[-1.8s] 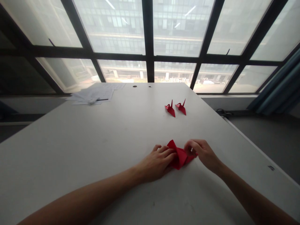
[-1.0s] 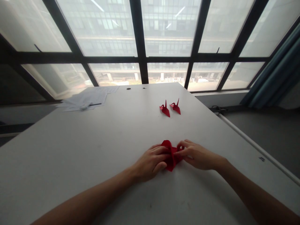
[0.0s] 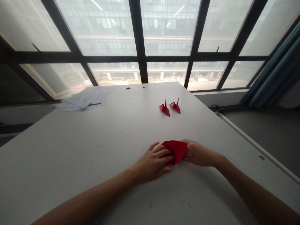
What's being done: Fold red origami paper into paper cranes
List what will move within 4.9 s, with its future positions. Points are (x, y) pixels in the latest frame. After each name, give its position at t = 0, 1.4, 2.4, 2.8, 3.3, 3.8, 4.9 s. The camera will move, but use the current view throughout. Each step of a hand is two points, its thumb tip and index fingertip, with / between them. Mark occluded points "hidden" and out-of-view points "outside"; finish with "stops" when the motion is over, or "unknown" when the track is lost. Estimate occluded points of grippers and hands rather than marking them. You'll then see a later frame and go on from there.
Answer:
partly folded red origami paper: (174, 152) (169, 151) (172, 151) (172, 150) (172, 150) (170, 150) (167, 149)
left hand: (173, 170)/(176, 161) (171, 165)/(172, 162) (168, 157)/(172, 156) (171, 161)/(173, 157) (167, 155)/(170, 150) (167, 158)/(170, 155) (167, 161)/(167, 163)
right hand: (180, 159)/(178, 161) (180, 160)/(173, 161) (182, 148)/(171, 140) (180, 150)/(177, 153) (179, 156)/(178, 156) (180, 149)/(177, 137) (181, 162)/(172, 162)

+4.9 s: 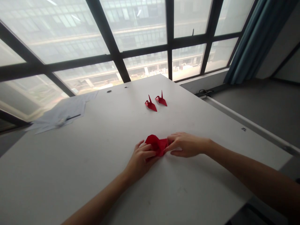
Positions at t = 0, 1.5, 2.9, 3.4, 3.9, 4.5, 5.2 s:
left hand: (159, 156)/(160, 159) (159, 154)/(161, 157) (154, 149)/(157, 139) (160, 157)/(164, 153) (158, 154)/(162, 154) (152, 151)/(156, 149) (153, 147)/(158, 139)
right hand: (172, 154)/(164, 157) (171, 154)/(164, 159) (168, 142)/(169, 146) (167, 141)/(168, 145) (167, 142)/(167, 146) (165, 146)/(161, 145) (162, 145)/(156, 138)

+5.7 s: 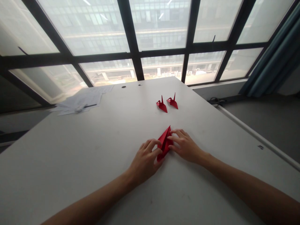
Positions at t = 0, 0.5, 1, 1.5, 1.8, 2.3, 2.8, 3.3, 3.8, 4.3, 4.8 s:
left hand: (163, 157)/(162, 156) (162, 152)/(159, 153) (165, 153)/(168, 138) (156, 151)/(163, 140) (161, 149)/(164, 140) (159, 149)/(165, 141) (160, 151)/(163, 139) (163, 153)/(163, 138) (166, 161)/(167, 143) (163, 152)/(165, 149) (159, 146)/(161, 146)
right hand: (170, 145)/(166, 139) (171, 143)/(169, 136) (170, 143)/(169, 136) (173, 144)/(169, 136) (178, 135)/(173, 133) (169, 150)/(165, 135) (169, 151)/(168, 134) (169, 159)/(173, 139) (170, 159)/(174, 139) (172, 156)/(172, 137) (173, 150)/(169, 136)

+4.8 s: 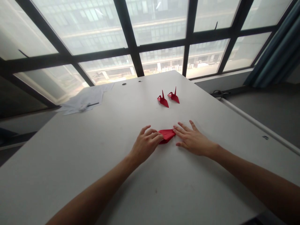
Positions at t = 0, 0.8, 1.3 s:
left hand: (161, 139)/(164, 140) (165, 142)/(171, 139) (167, 142)/(172, 139)

